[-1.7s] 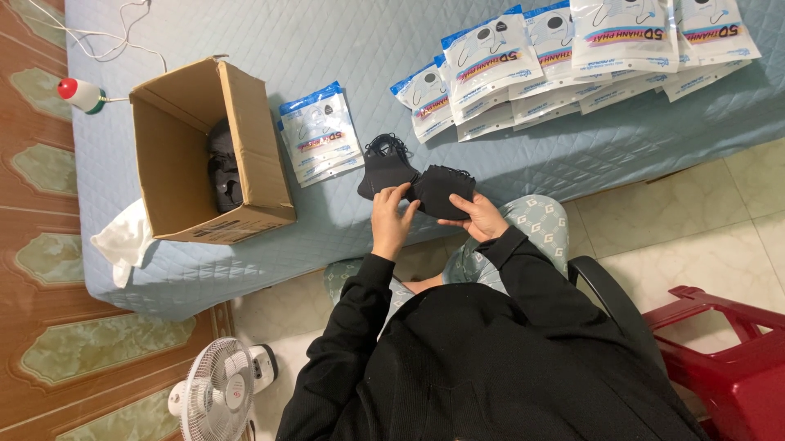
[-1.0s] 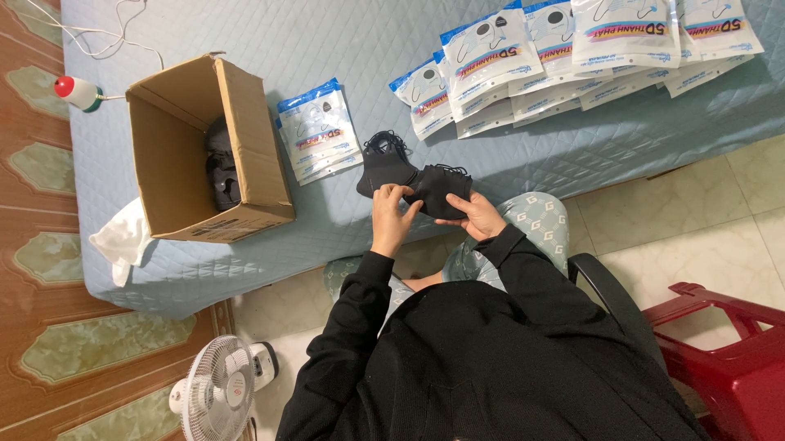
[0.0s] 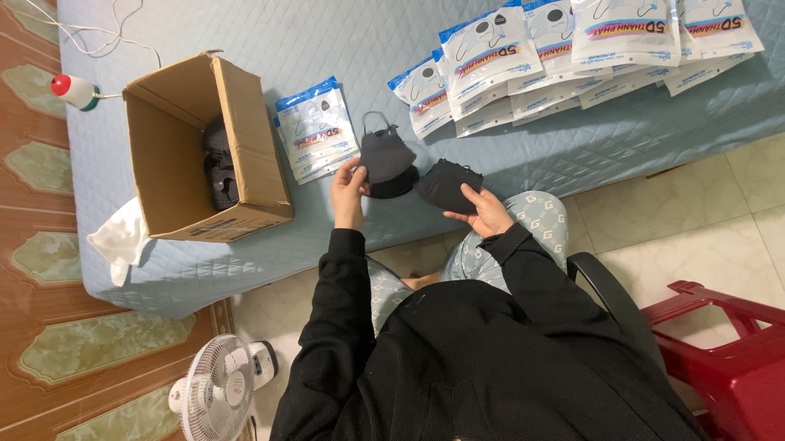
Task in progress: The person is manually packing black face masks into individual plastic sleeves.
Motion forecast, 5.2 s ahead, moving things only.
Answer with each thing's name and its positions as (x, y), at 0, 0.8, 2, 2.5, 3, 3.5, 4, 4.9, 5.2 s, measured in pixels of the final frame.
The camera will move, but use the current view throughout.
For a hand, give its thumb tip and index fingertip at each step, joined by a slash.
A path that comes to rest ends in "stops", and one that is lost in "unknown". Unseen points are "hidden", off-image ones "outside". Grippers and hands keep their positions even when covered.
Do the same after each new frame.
black face mask: (386, 156) (388, 172) (385, 170) (385, 170) (385, 170) (385, 170) (385, 170) hidden hidden
black face mask: hidden hidden hidden (443, 192) (442, 192) (433, 188) (423, 177) (387, 171) (388, 172)
left hand: (363, 168)/(359, 159) (365, 183)/(361, 173) (421, 197)/(417, 182) (419, 194)/(418, 183) (421, 197)/(420, 184) (405, 191)/(406, 184) (391, 182)/(393, 174) (364, 184)/(361, 174) (366, 185)/(362, 175)

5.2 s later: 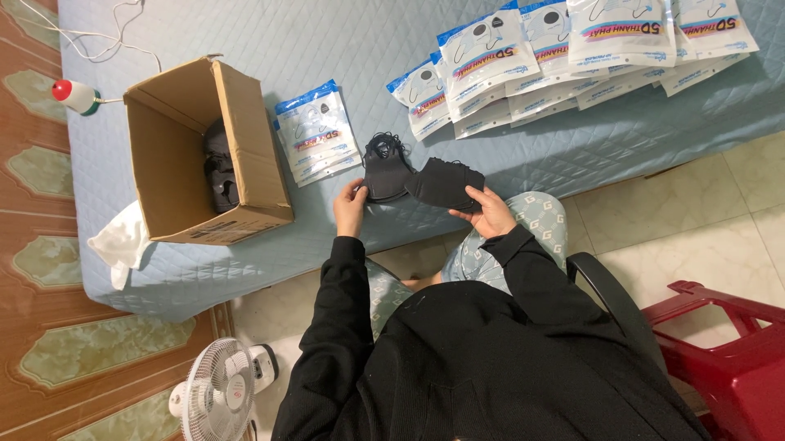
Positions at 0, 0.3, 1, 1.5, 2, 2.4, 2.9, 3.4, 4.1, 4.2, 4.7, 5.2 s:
black face mask: hidden hidden (441, 188) (433, 184) (385, 166) (386, 174) (386, 175) (387, 175) (386, 173) (386, 173) (386, 173) hidden
black face mask: hidden hidden hidden hidden hidden hidden hidden hidden hidden hidden (435, 190) (383, 166)
left hand: (366, 188)/(362, 179) (362, 187)/(355, 178) (410, 196)/(403, 181) (398, 191)/(400, 182) (359, 184)/(357, 176) (362, 190)/(358, 182) (361, 189)/(358, 181) (361, 189)/(358, 181) (357, 186)/(352, 178) (366, 181)/(362, 170) (405, 192)/(404, 187) (358, 180)/(358, 173)
right hand: (466, 186)/(464, 182) (465, 188)/(463, 183) (459, 191)/(459, 185) (461, 192)/(461, 186) (465, 189)/(466, 182) (464, 187)/(466, 182) (464, 187)/(466, 182) (465, 187)/(465, 182) (462, 186)/(463, 180) (458, 186)/(458, 180) (452, 192)/(451, 185) (460, 188)/(459, 180)

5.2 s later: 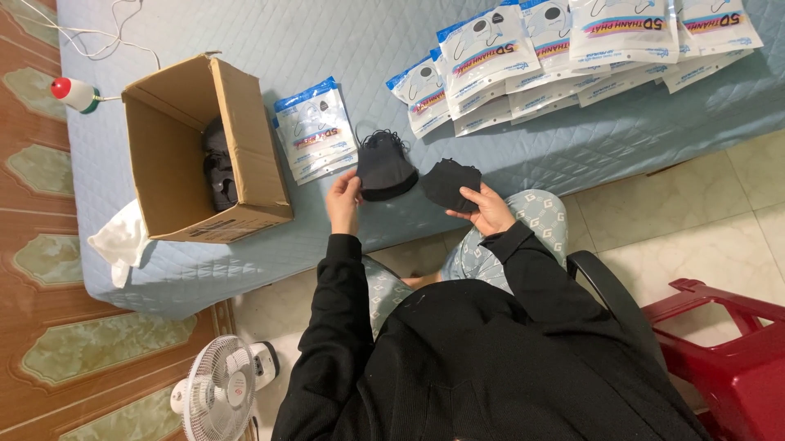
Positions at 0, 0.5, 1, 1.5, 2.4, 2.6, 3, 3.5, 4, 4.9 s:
stack of black face masks: (451, 185) (451, 185) (465, 186) (488, 183) (486, 190) (485, 189) (482, 188) (485, 189) (476, 200) (478, 207)
black face mask: hidden hidden hidden hidden (482, 192) (475, 192) (388, 162) (381, 170) (378, 176) (378, 176)
left hand: (358, 179)/(358, 173) (368, 188)/(356, 174) (394, 198)/(364, 165) (413, 193)/(397, 171) (463, 198)/(459, 198) (447, 197)/(447, 194) (370, 178)/(365, 167) (360, 189)/(350, 180) (435, 206)/(428, 191) (456, 223)/(444, 203)
right hand: (460, 187)/(459, 180) (461, 188)/(459, 179) (490, 171)/(471, 177) (513, 175)/(494, 176) (500, 184)/(489, 184) (499, 184)/(489, 182) (502, 182)/(494, 182) (511, 175)/(493, 179) (497, 190)/(484, 190) (495, 196)/(484, 197)

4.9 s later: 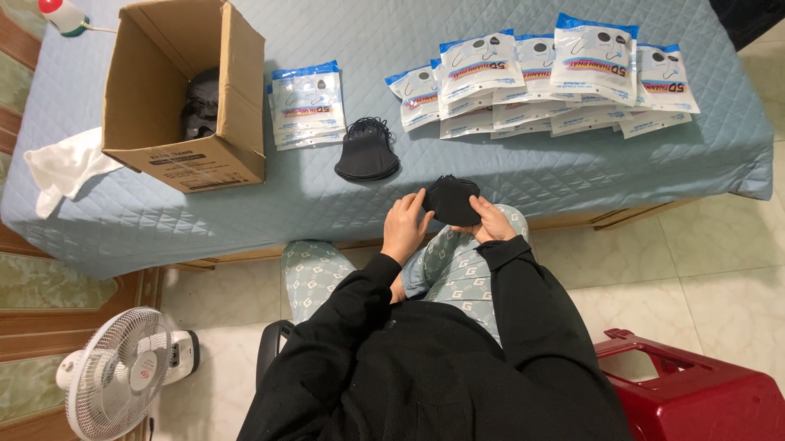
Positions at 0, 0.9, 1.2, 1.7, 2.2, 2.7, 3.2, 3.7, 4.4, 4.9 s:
black face mask: hidden (448, 201) (435, 195) (370, 145) stops
left hand: (431, 211)/(424, 190) (419, 206)/(416, 204) (404, 200)/(403, 194) (347, 161)/(343, 150) (339, 169)/(334, 160) (351, 160)/(335, 146) (378, 184)/(353, 142) stops
right hand: (470, 194)/(460, 193) (472, 193)/(462, 193) (475, 190)/(466, 190) (481, 188)/(473, 185) stops

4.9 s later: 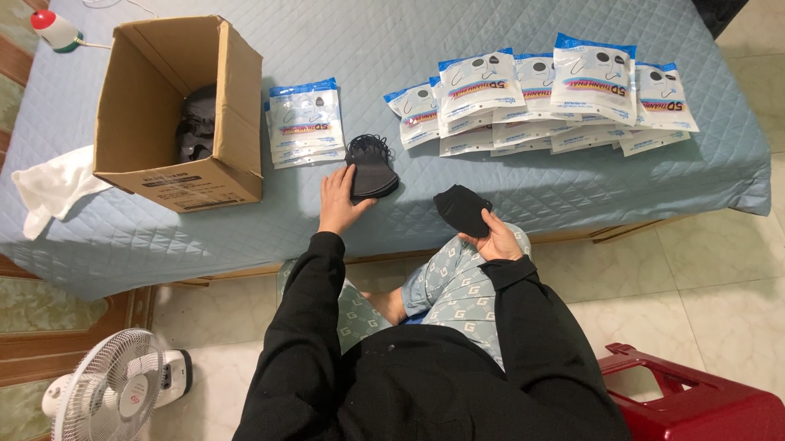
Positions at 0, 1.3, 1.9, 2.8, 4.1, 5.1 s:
black face mask: hidden hidden hidden (456, 210) (365, 170) (365, 170)
left hand: (377, 201)/(354, 163) (376, 200)/(351, 162) (430, 211)/(422, 188) (431, 214)/(429, 208) (348, 185)/(345, 173) (435, 218)/(429, 197)

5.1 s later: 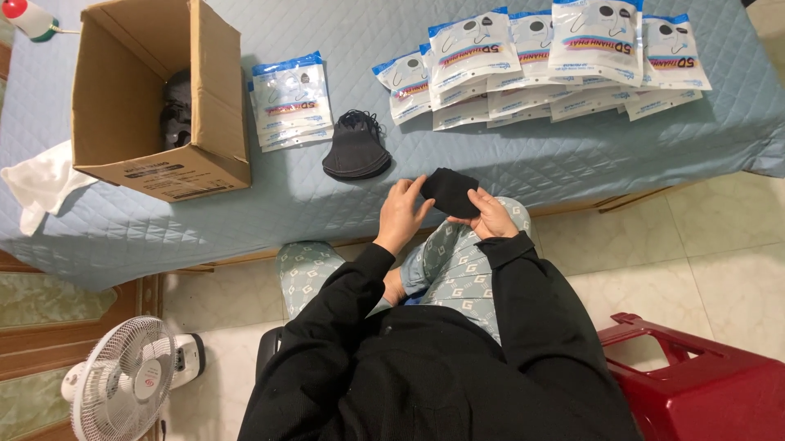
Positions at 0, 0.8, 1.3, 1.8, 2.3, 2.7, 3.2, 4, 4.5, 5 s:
black face mask: hidden (450, 192) (424, 175) (355, 151) stops
left hand: (431, 199)/(424, 177) (430, 199)/(427, 189) (398, 178)/(396, 172) (330, 165)/(323, 153) (320, 160)/(325, 158) (327, 160)/(330, 159) stops

